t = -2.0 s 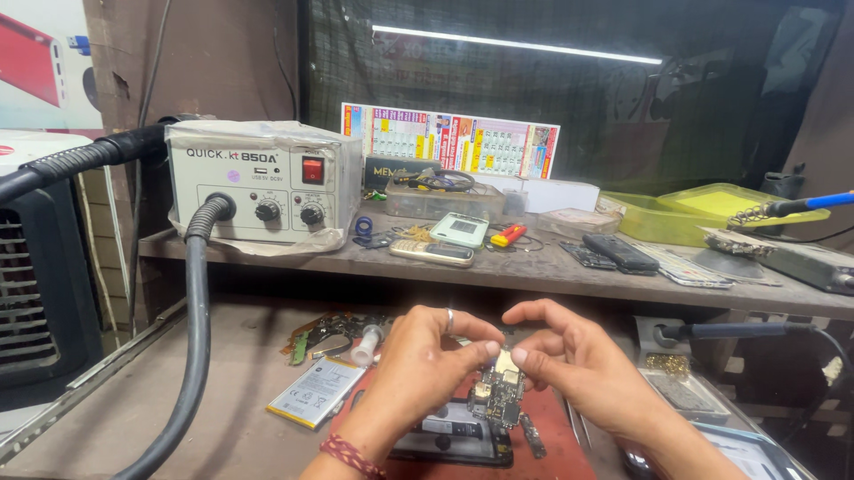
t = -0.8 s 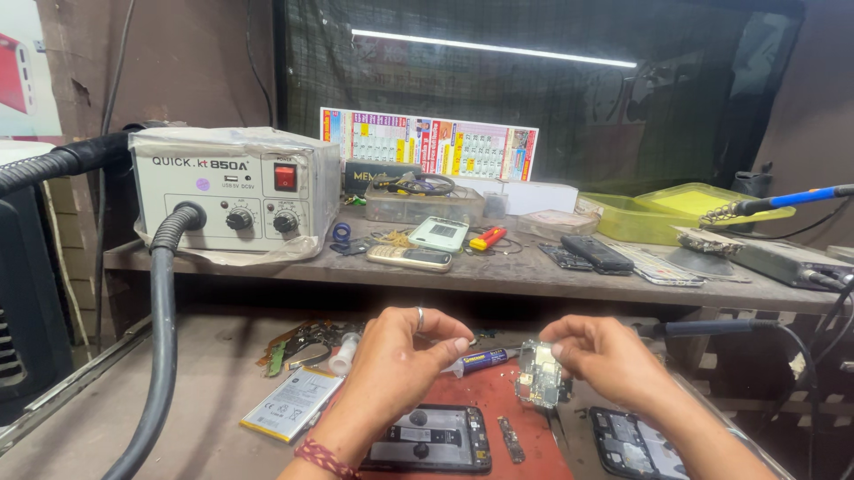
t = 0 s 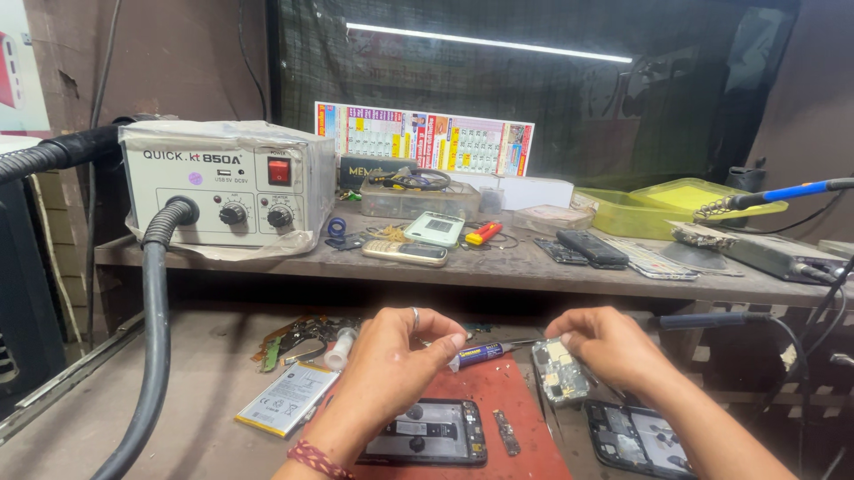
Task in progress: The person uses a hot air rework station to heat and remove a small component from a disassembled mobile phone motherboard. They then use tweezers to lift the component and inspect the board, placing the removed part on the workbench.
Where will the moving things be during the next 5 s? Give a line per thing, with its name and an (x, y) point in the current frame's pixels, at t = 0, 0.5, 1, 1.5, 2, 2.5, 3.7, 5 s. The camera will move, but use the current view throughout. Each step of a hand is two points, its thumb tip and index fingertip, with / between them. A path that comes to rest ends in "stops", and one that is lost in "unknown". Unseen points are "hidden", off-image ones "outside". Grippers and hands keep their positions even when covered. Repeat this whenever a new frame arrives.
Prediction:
dark phone motherboard with pale shields: (560, 371) (554, 382) (556, 403) stops
small black wire spool: hidden hidden (391, 339) (397, 340) (408, 322) (432, 317) (426, 359) (412, 344)
left hand: (456, 340)/(453, 339) (442, 339)/(441, 335) (375, 319)/(381, 316) (371, 350)/(407, 331) (397, 326)/(411, 299) (424, 332)/(430, 300) (419, 382)/(415, 342) (417, 315)/(419, 363)
right hand: (561, 338)/(555, 338) (559, 352)/(550, 349) (496, 342)/(501, 340) (450, 334)/(445, 333) (450, 335)/(447, 319) (451, 333)/(440, 302) (461, 333)/(458, 335) (438, 368)/(437, 337)

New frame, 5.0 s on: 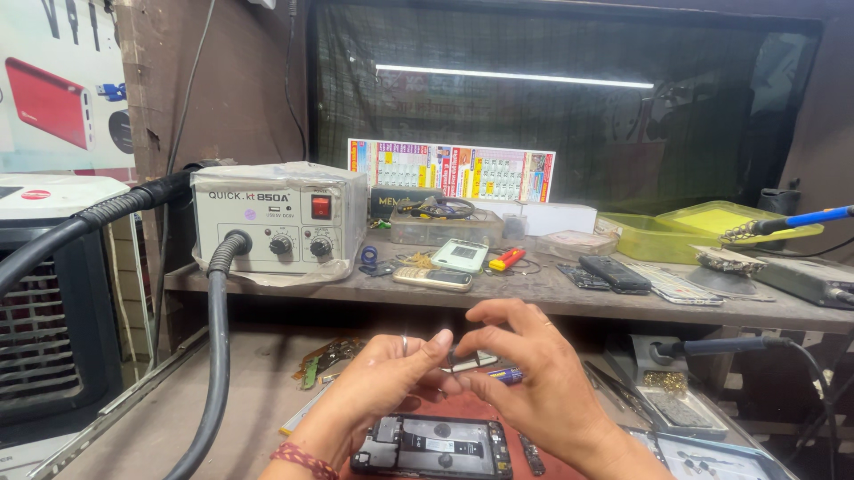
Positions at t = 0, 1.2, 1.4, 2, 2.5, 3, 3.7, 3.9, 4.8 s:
small black wire spool: (444, 360) (441, 352) (441, 347) (455, 369) (459, 370) (453, 370) (461, 372) (461, 375) hidden
left hand: (448, 334)/(450, 378) (427, 339)/(441, 357) (425, 334)/(443, 353) (448, 353)/(464, 372) (464, 361)/(468, 349) (458, 358)/(463, 353) (469, 360)/(476, 361) (468, 365)/(478, 363) (483, 369)/(485, 380)
right hand: (468, 380)/(467, 353) (486, 371)/(485, 368) (480, 376)/(481, 374) (510, 387)/(506, 377) (528, 369)/(522, 366) (564, 339)/(565, 333) (488, 377)/(484, 370) (489, 371)/(484, 371) (508, 346)/(507, 353)

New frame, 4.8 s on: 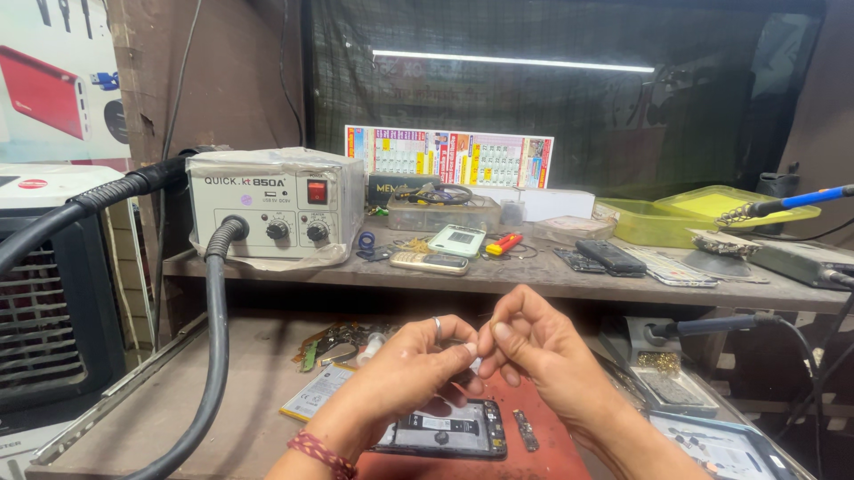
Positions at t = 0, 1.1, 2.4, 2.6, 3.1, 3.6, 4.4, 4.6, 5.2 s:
silver phone battery with yellow edge: (316, 393) (316, 393) (316, 393) (316, 393) (316, 393) (316, 393) hidden hidden (346, 387)
left hand: (473, 348)/(475, 358) (485, 356)/(461, 356) (408, 330)/(416, 317) (403, 335)/(407, 323) (429, 336)/(428, 317) (511, 340)/(511, 336) (429, 336)/(429, 340) (422, 348)/(421, 336) (352, 415)/(349, 368)
right hand: (496, 324)/(495, 332) (489, 343)/(491, 346) (492, 327)/(493, 334) (493, 328)/(494, 336) (501, 343)/(501, 351) (511, 355)/(504, 359) (480, 365)/(479, 370) (471, 362)/(472, 369) (452, 366)/(453, 374)

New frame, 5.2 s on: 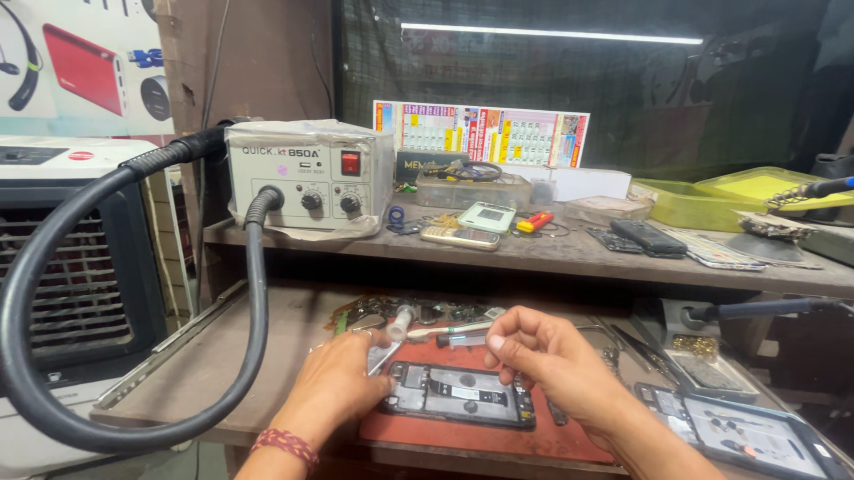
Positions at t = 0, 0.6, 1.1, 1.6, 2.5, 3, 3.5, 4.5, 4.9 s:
silver phone battery with yellow edge: (383, 357) (378, 340) (345, 328) (348, 348) (332, 361) (323, 368) stops
phone motherboard with silver shields: hidden (373, 362) (373, 362) (373, 362) (410, 340) (430, 328) (528, 341) (559, 350) (557, 350)
left hand: (387, 387)/(383, 341) (360, 357)/(379, 332) (323, 350)/(327, 342) (325, 367)/(332, 362) (367, 352)/(363, 360) (406, 313)/(411, 305) (500, 317)/(503, 314) (548, 321)/(551, 319) (550, 319)/(554, 317)
right hand: (489, 342)/(490, 350) (477, 354)/(476, 360) (481, 353)/(479, 362) (481, 355)/(479, 364) (496, 363)/(493, 366) (509, 357)/(505, 361) (595, 331)/(587, 335) (617, 328)/(611, 333) (621, 325)/(615, 330)

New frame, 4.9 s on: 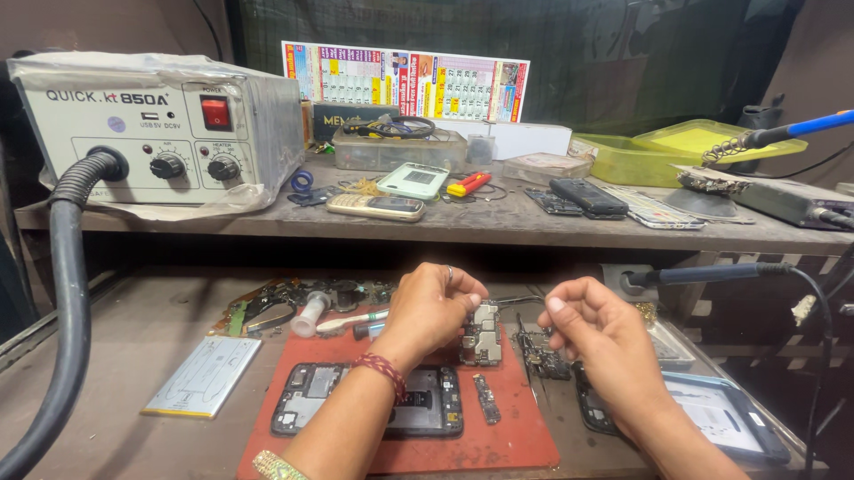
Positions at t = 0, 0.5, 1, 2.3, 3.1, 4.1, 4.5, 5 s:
phone motherboard with silver shields: (482, 335) (489, 353) (498, 375) (488, 367) stops
left hand: (474, 299)/(479, 295) (515, 346)/(513, 350) (504, 366)/(537, 378) (469, 356)/(475, 307) (493, 303)/(482, 293) (478, 282)/(475, 281) (478, 277)/(475, 277) (473, 274)/(468, 272)
right hand: (553, 303)/(546, 308) (566, 296)/(558, 299) (572, 298)/(564, 300) (523, 333)/(522, 333) (512, 307)/(513, 312) (520, 300)/(514, 288) (624, 293)/(624, 298) (668, 261)/(673, 251)

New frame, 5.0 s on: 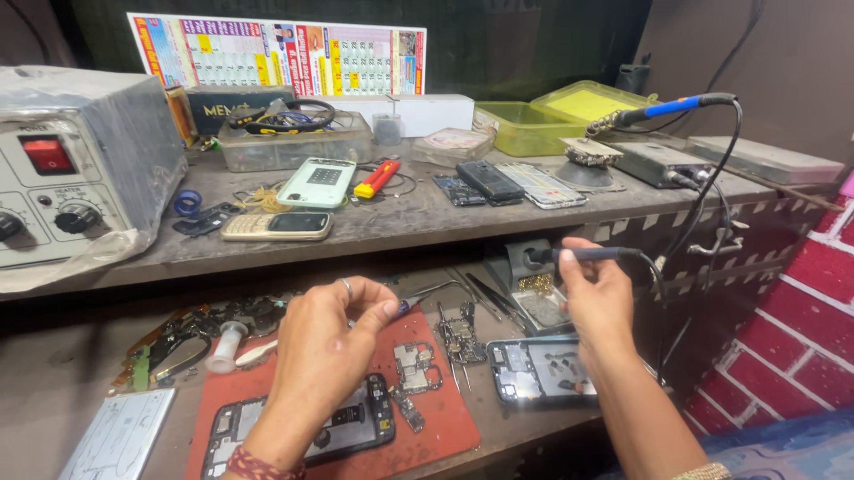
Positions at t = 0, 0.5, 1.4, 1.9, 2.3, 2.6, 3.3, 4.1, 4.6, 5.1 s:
grey-blue soldering iron: (594, 253) (600, 235) (511, 258) (511, 263) (508, 263) (498, 260) (496, 265) stops
left hand: (390, 303)/(385, 299) (380, 311)/(378, 303) (375, 320)/(374, 319) (379, 320)/(378, 322) (381, 319)/(378, 320) (380, 319)/(377, 317) (383, 316)/(380, 316) (379, 324)/(380, 323) stops
right hand: (560, 254)/(565, 242) (604, 223)/(591, 222) (512, 248)/(501, 252) (511, 253)/(501, 255) (495, 258)/(499, 251) (487, 254)/(493, 246) (479, 266)/(486, 255) stops

